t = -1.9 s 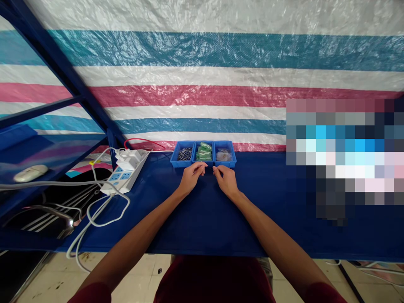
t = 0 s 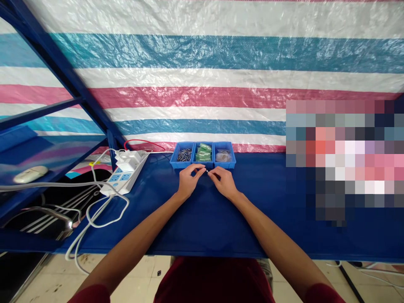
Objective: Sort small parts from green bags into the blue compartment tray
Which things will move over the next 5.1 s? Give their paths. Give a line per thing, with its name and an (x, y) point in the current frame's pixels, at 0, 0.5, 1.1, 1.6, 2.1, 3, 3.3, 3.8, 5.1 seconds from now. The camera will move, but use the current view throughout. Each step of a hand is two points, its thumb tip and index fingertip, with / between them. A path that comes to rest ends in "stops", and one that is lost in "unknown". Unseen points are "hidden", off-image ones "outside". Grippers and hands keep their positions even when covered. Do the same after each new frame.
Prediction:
small metal screw: (207, 171) (207, 171) (207, 173) (205, 171) (203, 166) (203, 167) (203, 169) (200, 166) (202, 165)

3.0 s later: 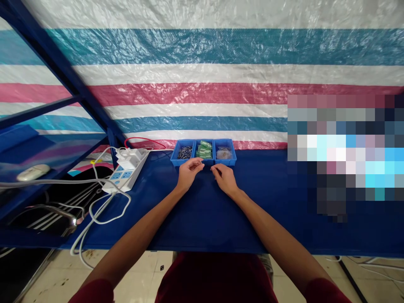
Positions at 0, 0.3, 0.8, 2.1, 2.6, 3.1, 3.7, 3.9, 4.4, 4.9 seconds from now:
small metal screw: (203, 164) (204, 166) (201, 163) (202, 163) (206, 166) (202, 164) (184, 152) hidden hidden hidden
left hand: (204, 165)/(203, 161) (202, 163)/(205, 166) (200, 161)/(203, 162) (202, 162)/(206, 160) (203, 163)/(208, 165) (202, 163)/(202, 166) (185, 152)/(185, 153) (187, 151)/(186, 146) (205, 167)/(208, 167) (206, 169)/(209, 166)

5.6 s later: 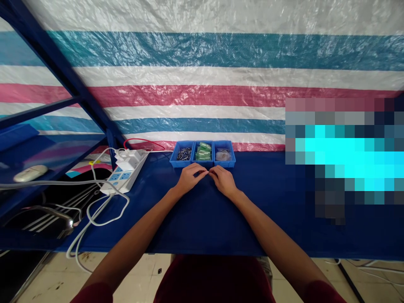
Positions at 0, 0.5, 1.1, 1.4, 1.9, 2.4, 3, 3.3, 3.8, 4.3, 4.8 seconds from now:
small metal screw: (208, 172) (206, 168) (204, 165) (206, 167) (202, 166) (202, 165) (203, 168) (203, 168) (201, 166) (202, 166) (202, 169)
left hand: (208, 172)/(207, 173) (204, 168)/(206, 168) (202, 167)/(206, 162) (203, 167)/(207, 166) (203, 167)/(204, 166) (201, 166)/(205, 166) (204, 168)/(206, 168) (203, 168)/(204, 170) (201, 165)/(205, 159) (204, 167)/(205, 159) (201, 166)/(203, 170)

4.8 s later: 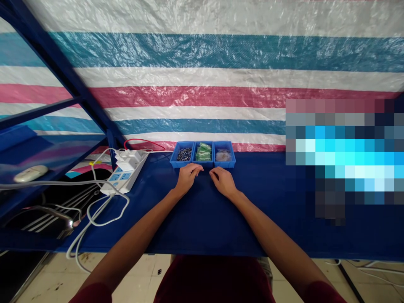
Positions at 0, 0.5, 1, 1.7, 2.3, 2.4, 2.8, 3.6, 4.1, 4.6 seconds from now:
small metal screw: (202, 169) (201, 169) (207, 176) (206, 173) (204, 169) (200, 166) (200, 163) (204, 168) (205, 170) (202, 167)
left hand: (201, 166)/(203, 170) (201, 165)/(201, 174) (207, 171)/(205, 179) (205, 170)/(206, 174) (202, 167)/(204, 168) (201, 165)/(202, 164) (199, 164)/(202, 163) (205, 169)/(205, 163) (203, 168)/(206, 172) (202, 167)/(204, 167)

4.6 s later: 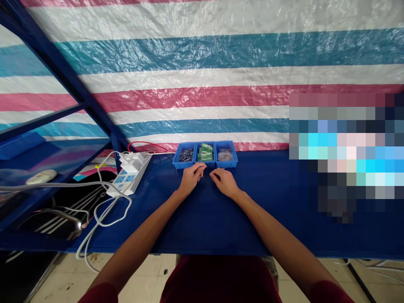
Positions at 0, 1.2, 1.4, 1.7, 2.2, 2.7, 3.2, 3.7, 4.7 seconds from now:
small metal screw: hidden hidden hidden (221, 171) (214, 175) (211, 176) (209, 172) (209, 172) (204, 167)
left hand: (204, 167)/(206, 167) (194, 157)/(194, 151) (194, 160)/(197, 157) (202, 166)/(205, 166) (207, 172)/(211, 171) (210, 176)/(209, 178) (205, 168)/(206, 171) (208, 170)/(208, 171) (202, 164)/(205, 163)
right hand: (211, 174)/(209, 177) (222, 171)/(220, 169) (222, 172)/(221, 171) (223, 172)/(221, 170) (220, 176)/(219, 176) (214, 177)/(214, 177) (211, 175)/(210, 177) stops

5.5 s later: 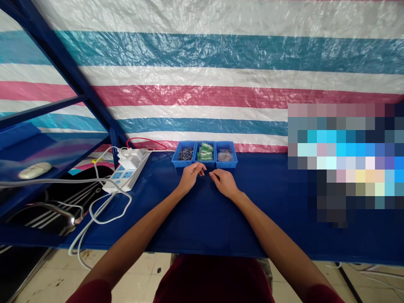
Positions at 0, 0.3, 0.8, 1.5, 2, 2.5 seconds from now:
left hand: (203, 164)/(206, 170) (204, 165)/(205, 164) (207, 169)/(209, 164) (205, 166)/(204, 176) (209, 171)/(209, 166) (204, 165)/(204, 166)
right hand: (210, 173)/(210, 179) (210, 173)/(210, 179) (210, 174)/(210, 179) (215, 170)/(210, 167) (210, 173)/(207, 176) (212, 170)/(212, 177)

